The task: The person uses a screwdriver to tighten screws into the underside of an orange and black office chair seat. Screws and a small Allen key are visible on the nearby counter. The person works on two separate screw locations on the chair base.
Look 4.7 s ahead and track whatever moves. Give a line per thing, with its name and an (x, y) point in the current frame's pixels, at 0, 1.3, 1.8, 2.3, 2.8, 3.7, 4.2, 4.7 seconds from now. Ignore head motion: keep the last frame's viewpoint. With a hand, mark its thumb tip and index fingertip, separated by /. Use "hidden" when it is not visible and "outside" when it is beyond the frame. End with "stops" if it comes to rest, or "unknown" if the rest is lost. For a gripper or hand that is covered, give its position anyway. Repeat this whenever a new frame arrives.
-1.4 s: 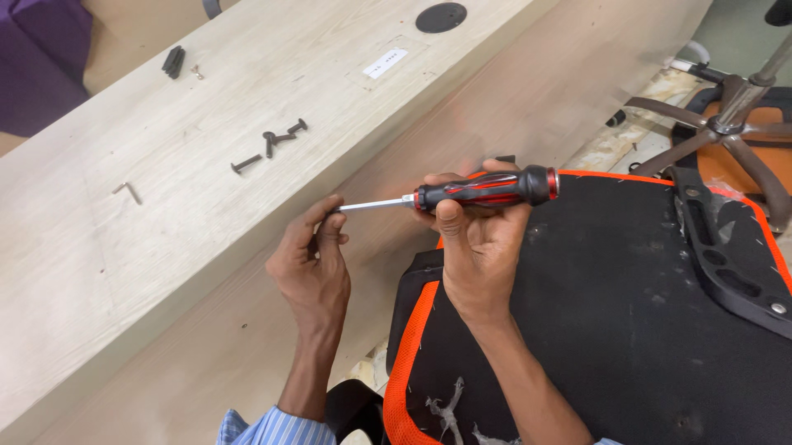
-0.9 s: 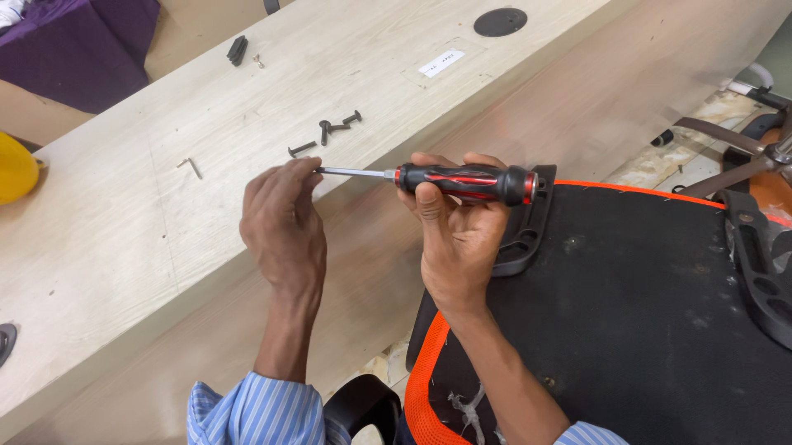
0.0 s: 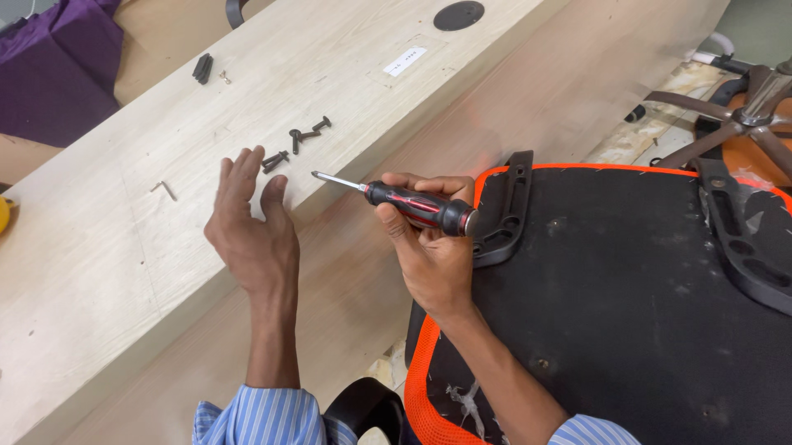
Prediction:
red and black screwdriver: (406, 203) (643, 247) (659, 266) (727, 264) (727, 260) (753, 262) (788, 278) outside
orange and black chair seat: (613, 315) (613, 315) (613, 315) (596, 326) (589, 322) (601, 316) (621, 314) (638, 314)
left hand: (277, 179)/(258, 151) (544, 259)/(541, 251) (537, 266)/(537, 254) (532, 258)/(506, 222) (519, 251)/(503, 224) (515, 254)/(502, 226) (527, 245)/(514, 218) (558, 247)/(544, 218)
right hand: (382, 211)/(420, 189) (621, 241)/(636, 237) (644, 246)/(653, 257) (703, 258)/(728, 244) (702, 267)/(718, 243) (725, 266)/(740, 245) (753, 279)/(777, 260) (775, 285)/outside

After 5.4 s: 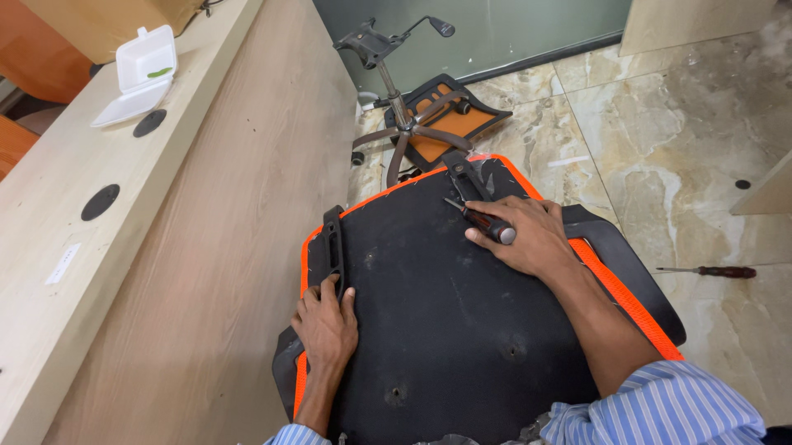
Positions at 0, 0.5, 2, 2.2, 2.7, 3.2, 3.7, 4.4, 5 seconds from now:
red and black screwdriver: (484, 222) (486, 224) (450, 239) (450, 241) (453, 246) (448, 246) (449, 251) (450, 260) (452, 244)
orange and black chair seat: (452, 303) (455, 305) (432, 319) (430, 320) (435, 329) (431, 332) (426, 333) (429, 347) (432, 337)
left hand: (351, 292)/(333, 277) (355, 295)/(337, 280) (331, 324)/(310, 312) (331, 325)/(310, 314) (331, 330)/(307, 318) (325, 332)/(303, 319) (317, 334)/(293, 318) (318, 347)/(293, 329) (319, 332)/(295, 315)
right hand: (466, 239)/(471, 210) (471, 240)/(474, 209) (436, 256)/(436, 228) (436, 257)/(435, 228) (441, 264)/(436, 232) (438, 264)/(432, 229) (434, 268)/(430, 231) (434, 283)/(430, 238) (440, 267)/(440, 221)

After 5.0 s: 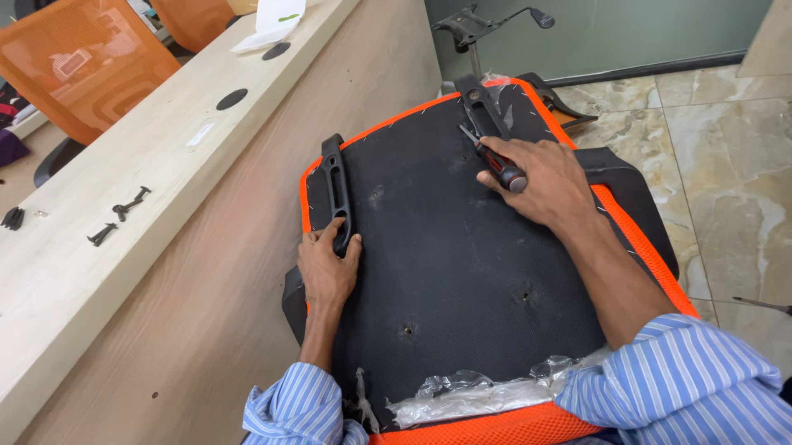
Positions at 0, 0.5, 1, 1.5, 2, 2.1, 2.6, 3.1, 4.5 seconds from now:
red and black screwdriver: (496, 163) (497, 163) (493, 171) (493, 178) (501, 181) (500, 187) (440, 203) (412, 222) (315, 250)
orange and black chair seat: (460, 247) (457, 247) (456, 253) (458, 255) (464, 254) (466, 256) (472, 262) (474, 260) (463, 253)
left hand: (357, 239)/(339, 221) (357, 239)/(338, 220) (355, 245)/(339, 228) (355, 246)/(338, 229) (359, 241)/(341, 223) (360, 243)/(337, 222) (354, 251)/(320, 243) (356, 259)/(319, 250) (265, 255)/(259, 231)
right hand: (480, 182)/(487, 142) (480, 180)/(487, 140) (475, 189)/(482, 148) (476, 194)/(481, 155) (479, 195)/(490, 160) (476, 201)/(487, 167) (420, 204)/(442, 189) (395, 225)/(407, 216) (297, 253)/(294, 241)

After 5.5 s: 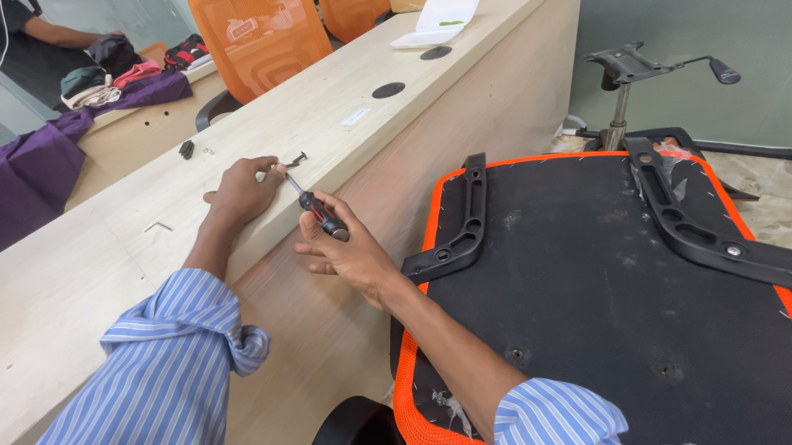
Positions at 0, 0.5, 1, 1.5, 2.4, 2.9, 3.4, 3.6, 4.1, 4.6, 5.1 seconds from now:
red and black screwdriver: (318, 210) (342, 207) (380, 197) (398, 205) (466, 219) (636, 256) (638, 275) (635, 278) (627, 280) (619, 282) (630, 281)
short black screw: hidden (252, 145) (299, 147) (319, 156) (322, 148) (508, 245) (511, 254) (513, 254) (515, 257) (515, 260) (525, 261)
left hand: (282, 169)/(274, 162) (260, 153)/(250, 141) (307, 149)/(301, 137) (328, 163)/(327, 154) (329, 152)/(333, 141) (512, 253)/(514, 235) (516, 260)/(520, 245) (516, 261)/(521, 245) (517, 263)/(522, 248) (515, 267)/(524, 252) (521, 269)/(517, 236)
right hand: (305, 218)/(315, 197) (344, 214)/(336, 194) (401, 196)/(381, 185) (421, 200)/(388, 191) (493, 217)/(454, 206) (652, 254)/(665, 238) (625, 275)/(679, 268) (621, 281)/(673, 270) (611, 288)/(661, 272) (601, 289)/(647, 273) (610, 286)/(657, 267)

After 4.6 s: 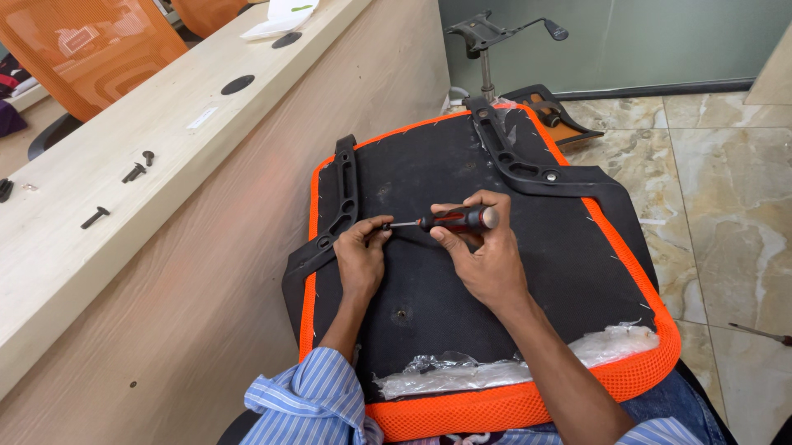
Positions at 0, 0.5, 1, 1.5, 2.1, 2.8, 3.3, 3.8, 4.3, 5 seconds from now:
red and black screwdriver: (448, 220) (452, 216) (447, 208) (444, 216) (445, 220) (456, 223) (461, 229) (463, 228) (457, 234) (455, 233)
short black screw: (385, 226) (382, 223) (368, 231) (358, 248) (362, 256) (388, 285) (396, 296) (396, 302) stops
left hand: (386, 232)/(391, 217) (391, 233)/(381, 204) (355, 264)/(351, 239) (362, 309)/(371, 279) (346, 287)/(344, 272) stops
right hand: (436, 229)/(467, 206) (438, 224)/(470, 199) (434, 215)/(470, 188) (437, 219)/(468, 196) (439, 220)/(467, 197) (451, 216)/(475, 178) (455, 220)/(481, 174) (458, 219)/(484, 174) (451, 222)/(473, 179) (450, 224)/(472, 181)

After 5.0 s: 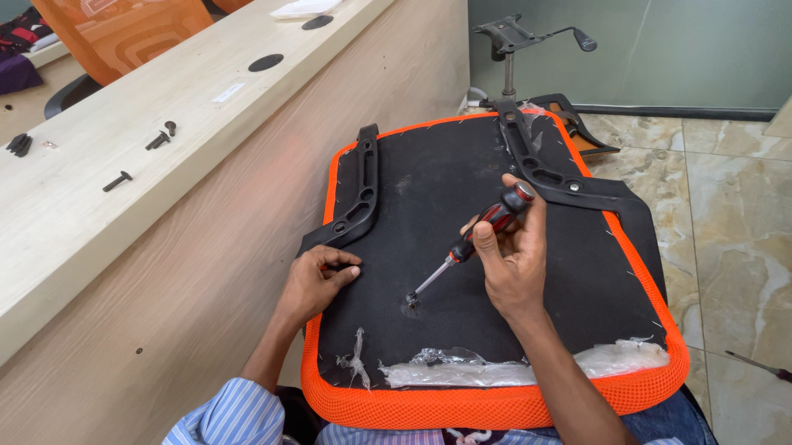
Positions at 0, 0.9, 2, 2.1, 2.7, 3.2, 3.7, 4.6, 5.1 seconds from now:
red and black screwdriver: (480, 234) (477, 234) (470, 233) (470, 233) (458, 227) (407, 219) (403, 231) (395, 234) (393, 235)
left hand: (357, 272)/(357, 263) (357, 272)/(357, 263) (389, 294)/(392, 270) (397, 299)/(401, 274) (412, 311)/(416, 295) (415, 309)/(414, 295) stops
right hand: (478, 224)/(502, 182) (475, 225)/(498, 182) (462, 231)/(492, 182) (463, 231)/(493, 182) (439, 237)/(473, 174) (395, 249)/(412, 197) (408, 266)/(399, 237) (404, 270)/(400, 238) (400, 274)/(405, 248)

